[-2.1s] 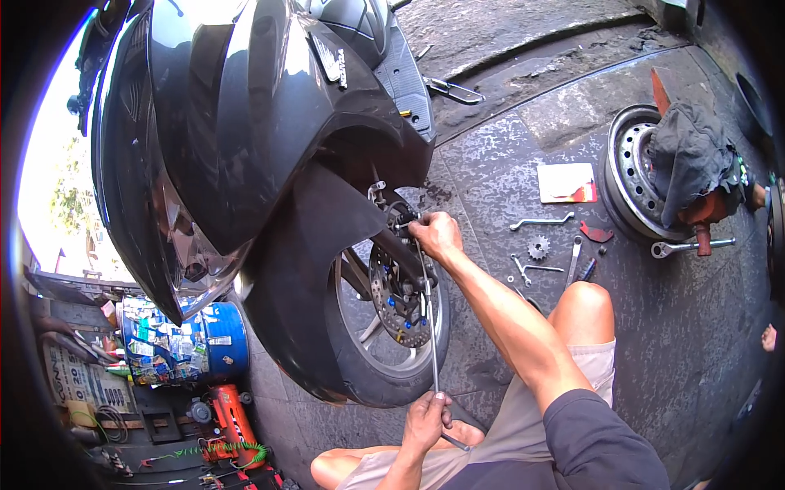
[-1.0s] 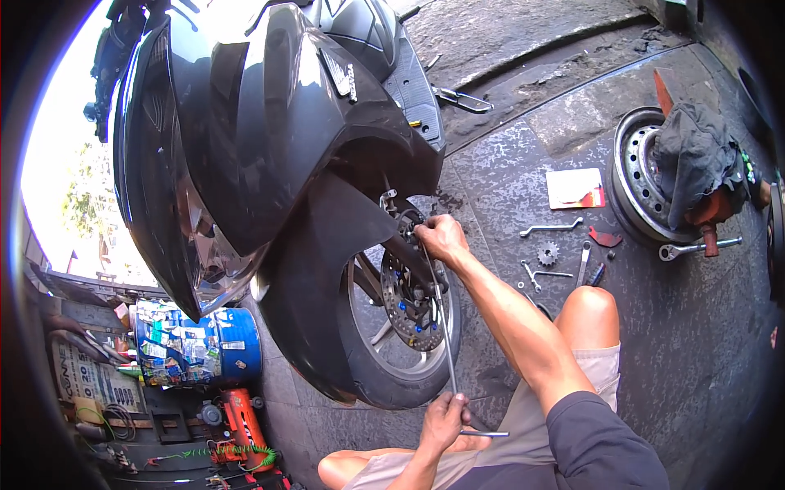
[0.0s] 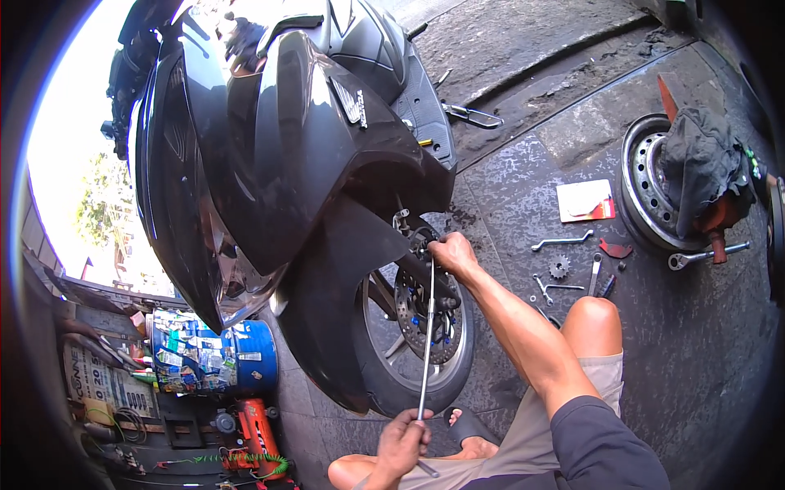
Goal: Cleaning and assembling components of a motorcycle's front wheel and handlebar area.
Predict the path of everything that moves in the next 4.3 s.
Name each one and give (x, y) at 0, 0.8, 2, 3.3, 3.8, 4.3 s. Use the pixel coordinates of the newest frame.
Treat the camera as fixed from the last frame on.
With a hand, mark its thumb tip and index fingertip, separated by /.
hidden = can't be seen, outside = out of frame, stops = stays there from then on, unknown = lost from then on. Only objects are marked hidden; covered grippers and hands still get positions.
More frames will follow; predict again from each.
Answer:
long T-handle socket wrench: (428, 343) (400, 329) (431, 341) (556, 325) (553, 327) hidden
dark grey rag: (703, 159) (703, 159) (703, 159) (702, 169) (717, 220) (561, 266)
left hand: (420, 422)/(429, 415) (359, 393)/(376, 395) (445, 423)/(451, 424) (559, 341)/(556, 340) (575, 319)/(572, 323) (587, 291)/(578, 289)
right hand: (435, 246)/(440, 250) (432, 243)/(438, 247) (423, 247)/(435, 256) (718, 159)/(726, 147) (760, 252)/(752, 232) (586, 286)/(581, 291)

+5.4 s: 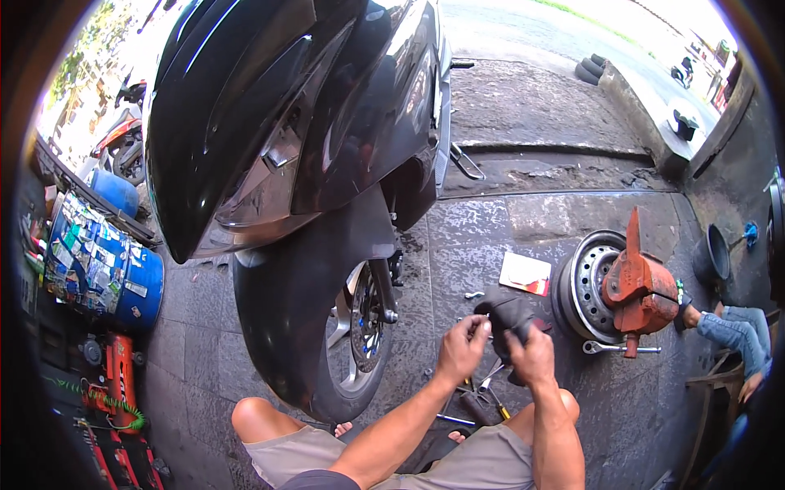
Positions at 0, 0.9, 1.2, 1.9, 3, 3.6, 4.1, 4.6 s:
dark grey rag: (510, 321) (487, 339) (513, 317) (518, 329) (654, 309) stops
left hand: (489, 322)/(486, 322) (485, 311)/(492, 314) (495, 321)/(492, 339) (418, 341)/(428, 352) (481, 357)/(490, 354) (493, 372)/(493, 359) (495, 385)/(494, 376) (481, 381)/(476, 368)
right hand: (506, 331)/(511, 328) (492, 331)/(490, 324) (532, 302)/(532, 295) (525, 318)/(530, 313) (600, 300)/(600, 288) (486, 356)/(498, 336) (524, 344)/(526, 322) (512, 337)/(510, 328)

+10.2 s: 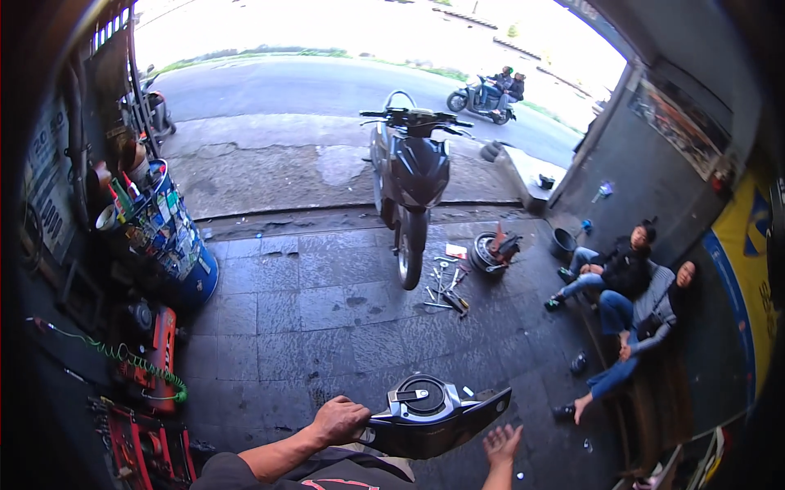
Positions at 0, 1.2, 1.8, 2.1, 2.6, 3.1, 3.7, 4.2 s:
black and silver handlebar cover: (429, 416) (458, 172) (458, 145) (461, 144) (471, 137) (469, 135) (470, 129) (476, 133)
left hand: (362, 424)/(362, 421) (412, 143)/(410, 147) (424, 120)/(424, 123) (432, 128)/(432, 122) (468, 123)/(466, 114) (484, 119)/(479, 112) (489, 115)/(480, 105) (495, 124)/(489, 122)
right hand: (522, 426)/(505, 426) (509, 197)/(503, 186) (510, 182)/(503, 179) (510, 174)/(499, 171) (499, 158)/(490, 157) (486, 151)/(477, 152) stops

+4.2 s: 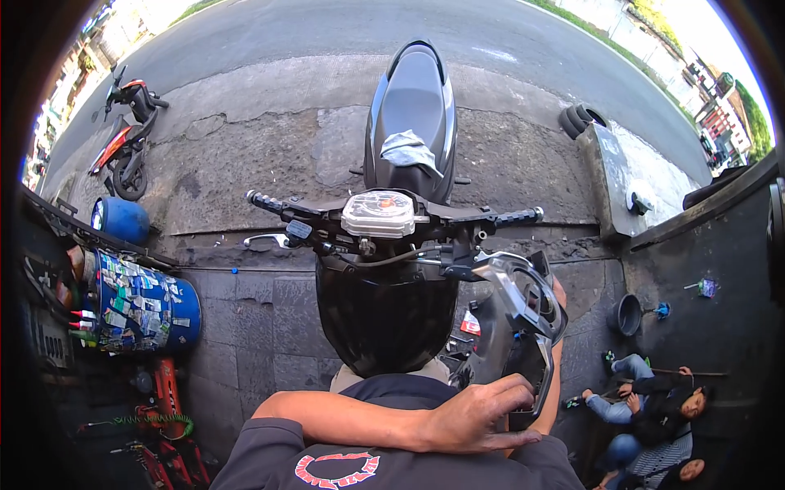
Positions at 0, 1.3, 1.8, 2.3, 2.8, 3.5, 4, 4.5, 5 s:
black and silver handlebar cover: (515, 316) (479, 304) (438, 313) (441, 299) (412, 293) (435, 303) (414, 302) (414, 304) (413, 321)
left hand: (533, 439)/(528, 407) (449, 416)/(440, 397) (367, 419)/(363, 411) (361, 398)/(344, 390) (350, 384)/(340, 372) (300, 321)/(317, 327) (340, 318)/(340, 319) (344, 316)/(340, 316) (357, 340)/(351, 328)
right hand: (544, 263)/(528, 264) (536, 255)/(531, 247) (517, 259)/(508, 255) (521, 262)/(505, 261) (477, 226)/(480, 211) (443, 256)/(449, 240) (447, 258)/(453, 242) (444, 264)/(452, 242) (470, 286)/(491, 259)

